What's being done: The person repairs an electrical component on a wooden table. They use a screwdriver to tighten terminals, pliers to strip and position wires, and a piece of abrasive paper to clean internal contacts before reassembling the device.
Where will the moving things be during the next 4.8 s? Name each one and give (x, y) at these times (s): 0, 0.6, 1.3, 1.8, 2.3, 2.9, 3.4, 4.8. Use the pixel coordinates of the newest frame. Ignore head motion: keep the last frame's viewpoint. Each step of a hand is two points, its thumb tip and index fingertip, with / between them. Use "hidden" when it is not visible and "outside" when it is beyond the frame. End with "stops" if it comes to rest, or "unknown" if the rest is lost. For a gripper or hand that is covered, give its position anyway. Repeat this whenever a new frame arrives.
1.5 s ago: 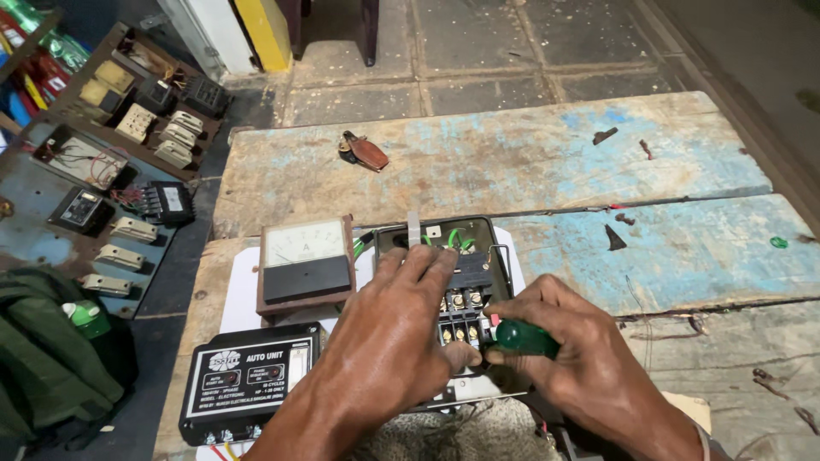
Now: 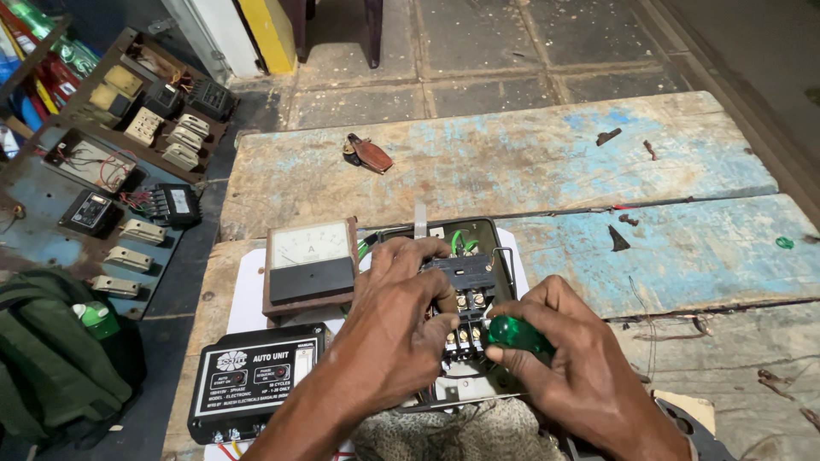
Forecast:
green-handled screwdriver with yellow shaft: (509, 333) (508, 327) (750, 205) (658, 223) (645, 225) (638, 239) (633, 251) (609, 231)
left hand: (436, 325)/(446, 325) (472, 368)/(454, 251) (477, 371)/(478, 261) (493, 375)/(512, 293) (497, 371)/(515, 297) (499, 373)/(517, 293) (488, 370)/(514, 277) (506, 368)/(483, 256)
right hand: (501, 356)/(497, 313) (498, 348)/(497, 308) outside/(804, 205) outside/(709, 197) (800, 118)/(747, 126) (765, 165)/(737, 158) (687, 232)/(675, 130) (612, 201)/(633, 137)

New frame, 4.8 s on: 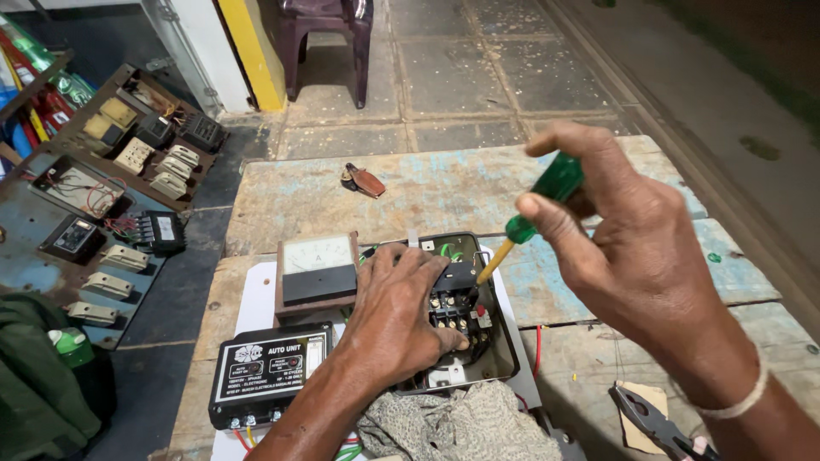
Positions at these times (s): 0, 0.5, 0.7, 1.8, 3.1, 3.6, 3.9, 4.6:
green-handled screwdriver with yellow shaft: (525, 224) (516, 231) (494, 224) (574, 218) (575, 247) (579, 247) (573, 246) (537, 219)
left hand: (462, 351)/(443, 259) (455, 348)/(441, 261) (458, 353)/(441, 267) (460, 345)/(448, 254) (452, 346)/(433, 267) (457, 345)/(432, 258) (455, 343)/(431, 257) (464, 336)/(424, 245)
right hand: (526, 202)/(536, 158) (543, 146)/(523, 203) (512, 154)/(515, 210) (671, 91)/(648, 163) (703, 168)/(647, 198) (713, 173)/(654, 202) (719, 179)/(644, 205) (545, 190)/(544, 148)

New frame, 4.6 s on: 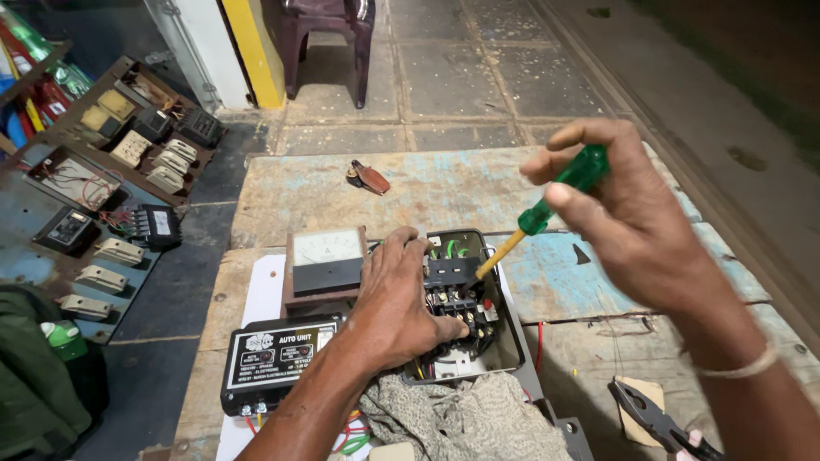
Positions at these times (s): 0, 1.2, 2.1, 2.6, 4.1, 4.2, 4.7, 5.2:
green-handled screwdriver with yellow shaft: (538, 215) (524, 225) (522, 239) (497, 240) (554, 246) (554, 246) (540, 236) (500, 224)
right hand: (545, 188)/(545, 147) (528, 207)/(540, 166) (566, 125)/(575, 194) (518, 127)/(535, 191) (662, 161)/(623, 214) (658, 162)/(625, 215) (632, 134)/(590, 194) (485, 205)/(490, 144)

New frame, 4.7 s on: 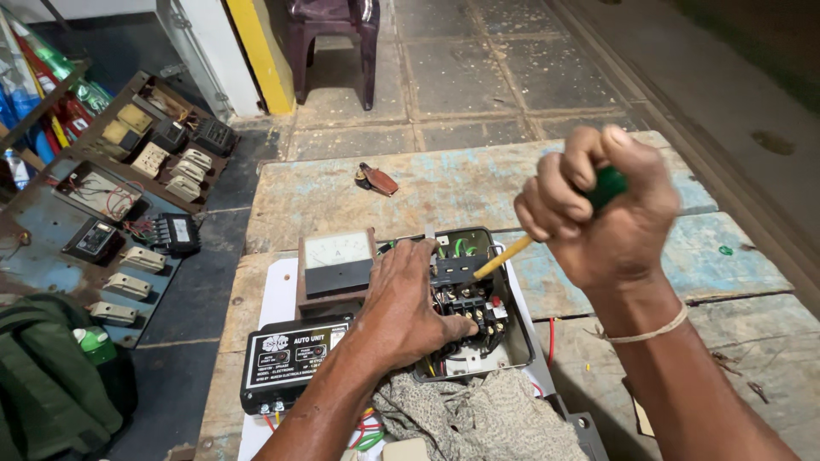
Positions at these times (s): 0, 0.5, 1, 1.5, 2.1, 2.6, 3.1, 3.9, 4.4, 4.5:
green-handled screwdriver with yellow shaft: (543, 230) (502, 220) (588, 204) (693, 445) outside (784, 455) outside (741, 332) (699, 322) (694, 322)
white motor starter panel with meter and contactor box: (392, 359) (392, 359) (392, 359) (408, 370) (421, 384) (438, 411) (434, 427) (436, 415) stops
left hand: (475, 333)/(428, 244) (470, 326)/(428, 244) (476, 316)/(426, 234) (442, 220)/(410, 234) (460, 239)/(425, 245) (529, 277)/(495, 273) (547, 291)/(526, 273) (526, 333)/(516, 307) stops
right hand: (630, 125)/(592, 187) (486, 203)/(489, 142) (613, 156)/(638, 127) outside/(558, 391) outside/(561, 432) outside outside outside outside outside

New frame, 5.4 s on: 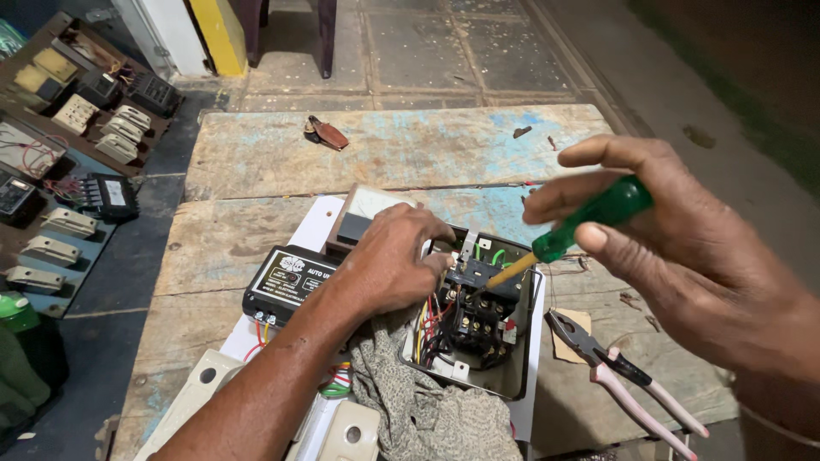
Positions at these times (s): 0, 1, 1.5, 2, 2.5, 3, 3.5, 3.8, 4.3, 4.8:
green-handled screwdriver with yellow shaft: (555, 242) (562, 242) (557, 242) (542, 238) (515, 246) (533, 249) (633, 258) (628, 253) (619, 252) (604, 249)
right hand: (578, 235)/(567, 163) (583, 242)/(576, 173) (562, 223)/(562, 178) (602, 175)/(581, 235) (549, 151)/(540, 220) (591, 124)/(575, 197) (801, 172)/(727, 233) (777, 161)/(713, 216) (755, 153)/(703, 214) (744, 144)/(681, 214)

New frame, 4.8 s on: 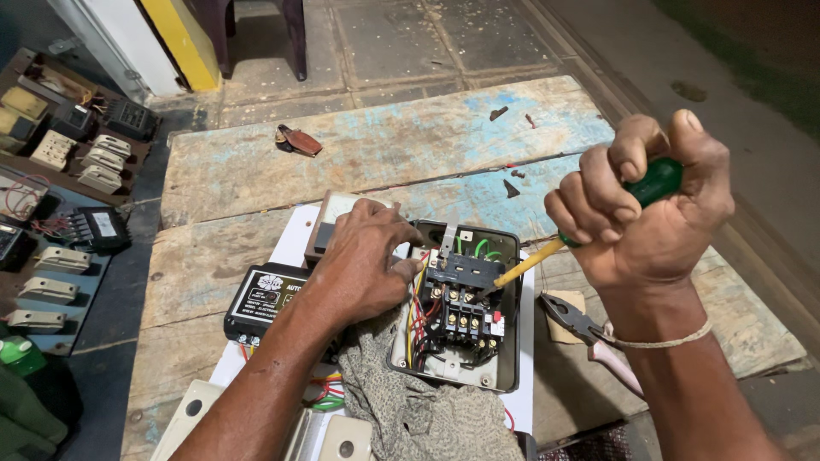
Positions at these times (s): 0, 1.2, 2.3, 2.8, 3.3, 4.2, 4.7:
green-handled screwdriver with yellow shaft: (570, 236) (551, 232) (624, 238) (602, 234) (592, 234) (554, 244) (557, 232)
left hand: (415, 273)/(419, 244) (414, 272)/(418, 242) (415, 274)/(418, 241) (417, 275)/(419, 243) (418, 277)/(417, 244) (468, 291)/(477, 262) (473, 308)/(492, 289)
right hand: (696, 111)/(642, 191) (630, 127)/(613, 190) (789, 136)/(716, 205) (729, 123)/(696, 196) (705, 129)/(684, 188) (626, 152)/(621, 209) (633, 128)/(628, 185)

